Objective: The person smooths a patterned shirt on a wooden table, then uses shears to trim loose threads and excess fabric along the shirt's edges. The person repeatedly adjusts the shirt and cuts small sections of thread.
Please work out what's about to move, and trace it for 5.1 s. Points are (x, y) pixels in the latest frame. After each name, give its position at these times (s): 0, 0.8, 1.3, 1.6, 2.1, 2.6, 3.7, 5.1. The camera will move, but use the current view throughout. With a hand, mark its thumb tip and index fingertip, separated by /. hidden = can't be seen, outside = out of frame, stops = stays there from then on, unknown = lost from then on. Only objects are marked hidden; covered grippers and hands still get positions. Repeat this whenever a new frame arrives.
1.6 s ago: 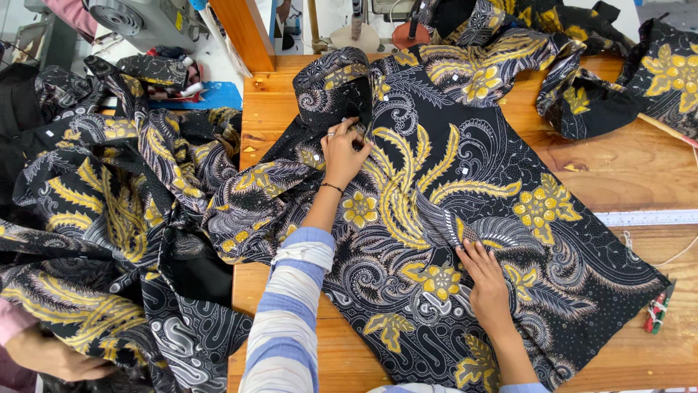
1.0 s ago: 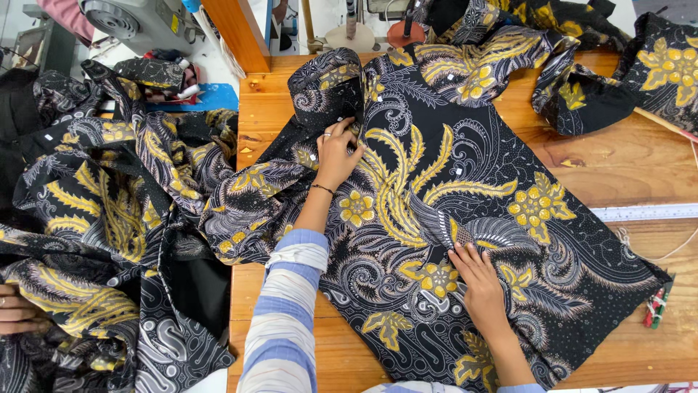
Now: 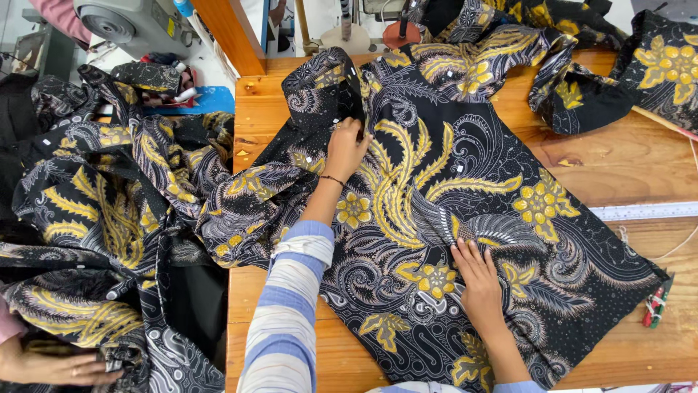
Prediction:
left hand: (370, 137)/(358, 133) (367, 151)/(355, 152) (368, 151)/(356, 152) (368, 152)/(357, 154) (367, 151)/(355, 153) stops

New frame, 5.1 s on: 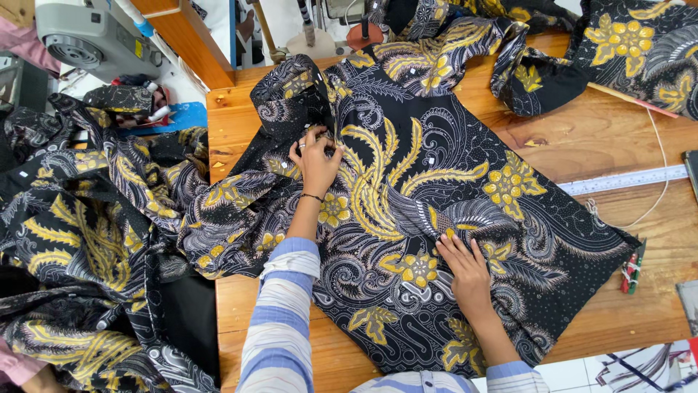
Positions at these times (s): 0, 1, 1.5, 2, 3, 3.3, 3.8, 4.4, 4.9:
left hand: (344, 149)/(334, 151) (344, 146)/(336, 151) (346, 149)/(334, 141) (354, 164)/(349, 150) (337, 138)/(330, 132) (331, 138)/(329, 133) (326, 133)/(328, 133) (330, 136)/(321, 119) (327, 135)/(319, 120)

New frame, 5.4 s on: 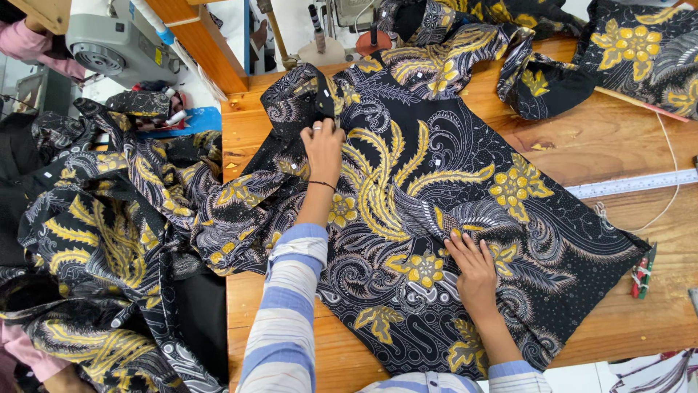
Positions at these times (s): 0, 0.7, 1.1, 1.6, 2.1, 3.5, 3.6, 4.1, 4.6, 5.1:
black and yellow batik shirt: (419, 211) (418, 211) (416, 210) (414, 211) (415, 211) (413, 197) (414, 197) (418, 196) (442, 215) (400, 222)
left hand: (340, 137)/(341, 139) (370, 168)/(344, 142) (371, 174)/(348, 140) (376, 190)/(347, 142) (382, 185)/(345, 143) (374, 170)/(356, 141) (372, 169)/(355, 141) (369, 165)/(356, 138) (389, 158)/(362, 137) (368, 161)/(337, 138)
right hand: (467, 262)/(448, 240) (467, 265)/(447, 241) (428, 244)/(418, 230) (409, 212)/(400, 192) (404, 219)/(393, 201) (424, 224)/(421, 205) (429, 228)/(426, 209) (452, 283)/(460, 264) (514, 284)/(521, 278) (531, 313)/(541, 306)

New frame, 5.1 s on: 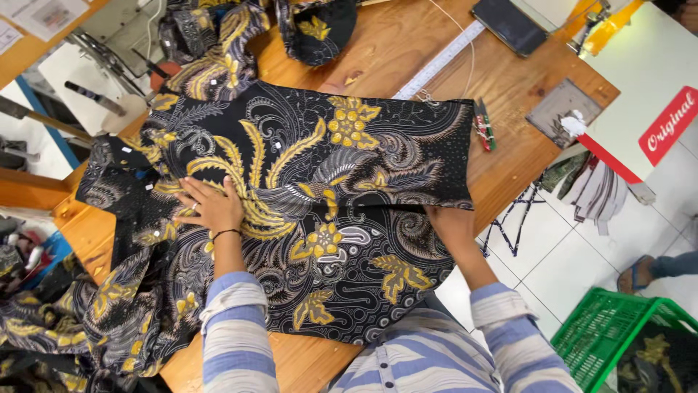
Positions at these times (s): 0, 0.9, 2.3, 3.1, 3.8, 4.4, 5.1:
black and yellow batik shirt: (289, 207) (296, 206) (289, 209) (289, 208) (291, 208) (286, 202) (295, 222)
left hand: (228, 176)/(186, 176) (226, 192)/(186, 179) (232, 193)/(186, 177) (235, 192)/(190, 177) (247, 195)/(184, 180) (254, 186)/(185, 178) (267, 202)/(199, 177)
right hand: (428, 202)/(431, 192) (459, 210)/(468, 218) (450, 222)/(464, 225) (445, 222)/(464, 223) (446, 217)/(462, 203) (443, 217)/(458, 199) (441, 276)/(453, 256)

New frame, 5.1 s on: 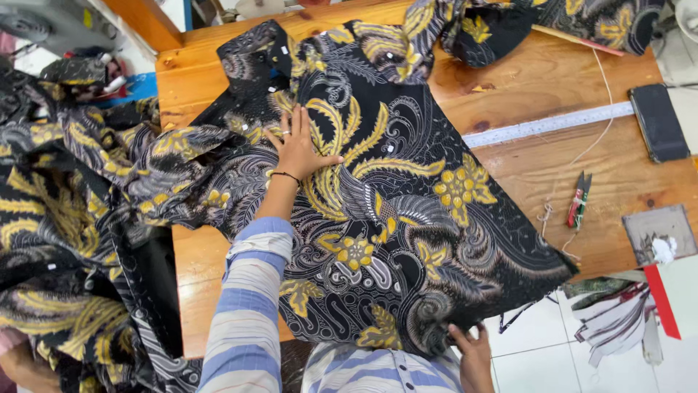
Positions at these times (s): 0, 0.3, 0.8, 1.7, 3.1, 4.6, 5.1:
black and yellow batik shirt: (354, 196) (353, 201) (352, 229) (348, 201) (347, 227) (405, 230) (389, 252)
left hand: (343, 164)/(300, 108) (355, 179)/(342, 162) (396, 237)/(353, 211) (269, 252)/(229, 249) (368, 231)/(347, 202) (419, 267)/(398, 235) (395, 307)/(382, 294)
right hand: (452, 325)/(472, 314) (429, 311)/(427, 305) (440, 343)/(430, 351) (342, 224)/(349, 187) (416, 202)/(444, 179) outside (463, 125)/(451, 119)

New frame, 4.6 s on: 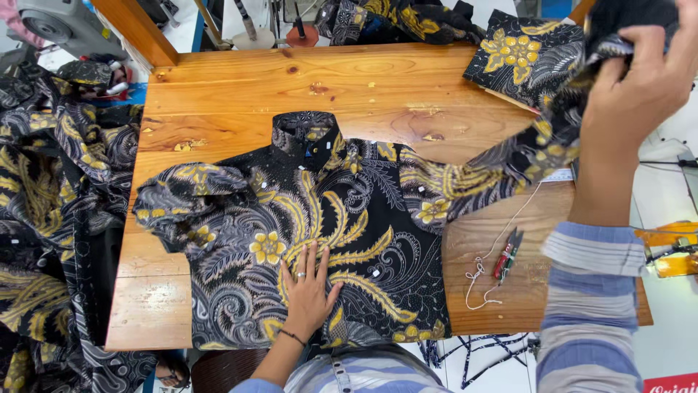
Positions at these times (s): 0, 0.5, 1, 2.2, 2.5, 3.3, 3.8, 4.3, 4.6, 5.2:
black and yellow batik shirt: (318, 240) (316, 264) (324, 252) (313, 241) (318, 234) (292, 254) (285, 253) (278, 256) (279, 255) (279, 250)
red and green thread snips on a string: (507, 257) (507, 257) (507, 257) (507, 257) (507, 257) (438, 265) (299, 326) (289, 336) (342, 303) (346, 308)
left hand: (341, 282)/(325, 248) (311, 318)/(300, 303) (224, 271)/(215, 261) (211, 372)/(215, 363) (206, 350)/(215, 354) (262, 342)/(250, 310) (264, 340)/(228, 304) (269, 346)/(210, 310) (265, 343)/(210, 307) (264, 342)/(217, 304)
right hand: (597, 77)/(600, 62) (402, 154)/(392, 148) (413, 156)/(404, 152) unknown

